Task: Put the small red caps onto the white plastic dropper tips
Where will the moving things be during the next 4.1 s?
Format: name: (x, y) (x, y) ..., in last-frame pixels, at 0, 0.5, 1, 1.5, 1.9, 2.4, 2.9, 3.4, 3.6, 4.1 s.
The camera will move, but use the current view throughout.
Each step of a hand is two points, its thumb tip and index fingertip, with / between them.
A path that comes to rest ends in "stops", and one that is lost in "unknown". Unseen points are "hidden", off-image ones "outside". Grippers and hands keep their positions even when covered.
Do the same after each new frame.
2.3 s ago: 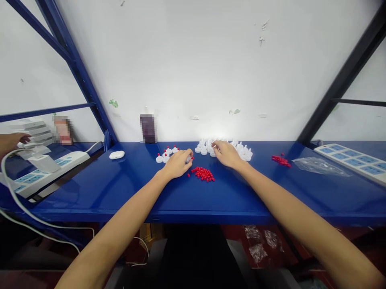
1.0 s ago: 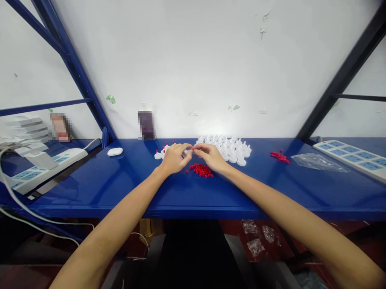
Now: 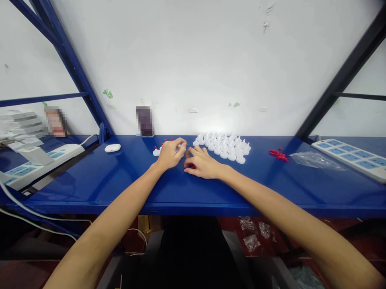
white plastic dropper tip: (179, 148) (180, 148) (180, 148) (181, 146) (190, 145) (190, 147) (189, 146) (189, 147) (187, 149) (188, 151)
small red cap: hidden hidden hidden (191, 151) (198, 144) (194, 147) (196, 146) (195, 147) (193, 151) (191, 151)
left hand: (185, 144)/(187, 147) (186, 145)/(187, 148) (185, 144)/(187, 148) (188, 146)/(188, 139) (193, 149)/(192, 142) (194, 150)/(192, 142) (193, 151)/(193, 141) (191, 146)/(193, 146) (188, 144)/(190, 149) (185, 140)/(187, 152)
right hand: (185, 171)/(187, 170) (193, 156)/(190, 158) (192, 167)/(193, 168) (190, 153)/(191, 155) (198, 142)/(198, 145) (194, 146)/(198, 147) (195, 149)/(195, 147) (196, 148)/(194, 152) (193, 152)/(192, 154) (192, 152)/(190, 156)

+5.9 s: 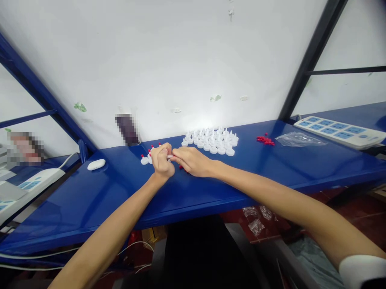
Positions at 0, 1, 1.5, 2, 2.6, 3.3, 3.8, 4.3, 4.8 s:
white plastic dropper tip: (169, 157) (173, 149) (163, 158) (169, 154) (163, 160) stops
white plastic dropper tip: hidden hidden hidden (183, 144) (183, 146) (179, 152) (169, 149) (171, 152) (175, 154)
small red cap: (173, 154) hidden hidden (175, 144) (171, 155) hidden hidden hidden hidden
left hand: (166, 149)/(166, 159) (171, 134)/(176, 154) (176, 143)/(168, 160) (179, 148)/(178, 150) (175, 159)/(172, 159) (180, 154)/(181, 146) (172, 147)/(174, 151) (175, 152)/(176, 156) (185, 158)/(179, 152)
right hand: (170, 159)/(177, 165) (177, 143)/(183, 153) (175, 156)/(177, 160) (184, 133)/(189, 148) (186, 143)/(181, 142) (179, 149)/(182, 150) (180, 166)/(181, 166) (181, 157)/(180, 158) (182, 147)/(183, 147)

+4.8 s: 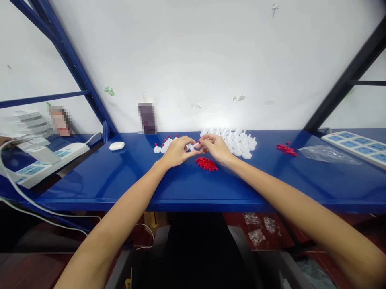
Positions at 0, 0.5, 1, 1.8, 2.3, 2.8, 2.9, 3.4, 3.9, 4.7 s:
white plastic dropper tip: (191, 147) (190, 144) (194, 142) (197, 138) (202, 143) (198, 146) (198, 148) (197, 150) hidden hidden
white plastic dropper tip: hidden hidden hidden hidden hidden hidden hidden hidden (226, 134) (215, 140)
left hand: (201, 153)/(196, 146) (196, 145)/(196, 143) (196, 144)/(200, 142) (204, 146)/(199, 139) (205, 149)/(204, 143) (184, 134)/(184, 145) (178, 134)/(177, 147) (195, 145)/(195, 151) (195, 152)/(199, 153) (192, 139)/(192, 145)
right hand: (200, 142)/(201, 142) (197, 145)/(197, 144) (198, 143)/(196, 141) (196, 145)/(200, 139) (197, 149)/(206, 145) (199, 143)/(202, 150) (200, 144)/(204, 153) (199, 147)/(199, 155) (223, 132)/(219, 137) (208, 140)/(207, 142)

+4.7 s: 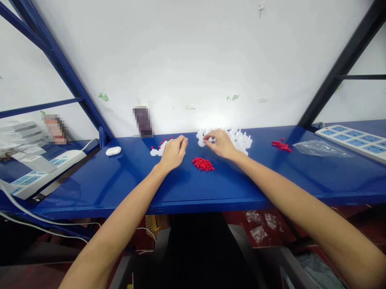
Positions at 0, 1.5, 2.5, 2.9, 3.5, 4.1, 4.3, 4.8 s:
white plastic dropper tip: (210, 140) (187, 148) (190, 143) (192, 141) (195, 146) (194, 142) (201, 142) (201, 149)
left hand: (187, 141)/(188, 146) (191, 147)/(189, 151) (197, 147)/(193, 135) (198, 146)/(195, 142) (201, 151)/(194, 147) (197, 144)/(195, 142) (181, 137)/(183, 143) (182, 140)/(181, 151)
right hand: (204, 141)/(202, 142) (191, 142)/(192, 143) (192, 145)/(190, 142) (193, 147)/(194, 140) (195, 153)/(198, 145) (192, 145)/(196, 142) (199, 142)/(200, 140) (199, 144)/(197, 148)

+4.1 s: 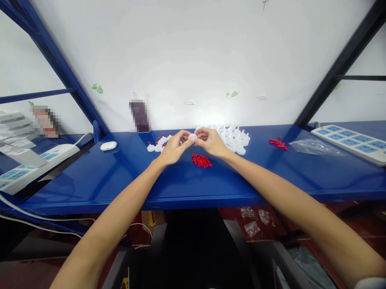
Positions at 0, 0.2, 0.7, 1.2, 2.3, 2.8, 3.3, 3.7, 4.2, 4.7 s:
white plastic dropper tip: (192, 138) (199, 138) (199, 146) (200, 147) (196, 146) (194, 147) (182, 142) stops
white plastic dropper tip: hidden hidden hidden hidden hidden hidden hidden (213, 135) (207, 137) (200, 146)
left hand: (195, 140)/(193, 138) (180, 133)/(181, 138) (180, 135)/(179, 147) (182, 138)/(178, 149) (189, 151)/(190, 153) (184, 149)/(185, 145) (183, 143)/(186, 133) (187, 150)/(192, 141) (191, 153)/(194, 155) (191, 156)/(192, 158)
right hand: (190, 141)/(195, 138) (197, 138)/(198, 136) (197, 141)/(195, 144) (201, 144)/(197, 145) (197, 144)/(194, 145) (198, 144)/(197, 148) (201, 138)/(193, 137) (213, 134)/(208, 133) (208, 140)/(203, 135) (202, 141)/(193, 139)

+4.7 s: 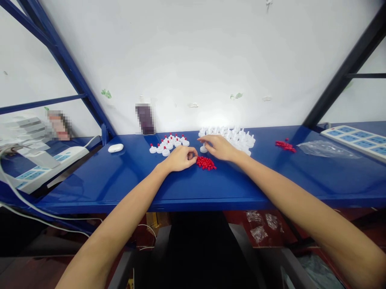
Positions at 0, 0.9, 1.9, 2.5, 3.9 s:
white plastic dropper tip: (204, 149) (201, 152) (200, 151) (201, 148) (186, 162)
left hand: (195, 158)/(196, 160) (194, 158)/(193, 159) (188, 161)/(182, 162) (187, 160)/(183, 161) (179, 142)/(184, 144)
right hand: (205, 144)/(197, 141) (205, 150)/(198, 144) (202, 148)/(200, 150) (202, 144)/(201, 147) (187, 158)/(186, 161)

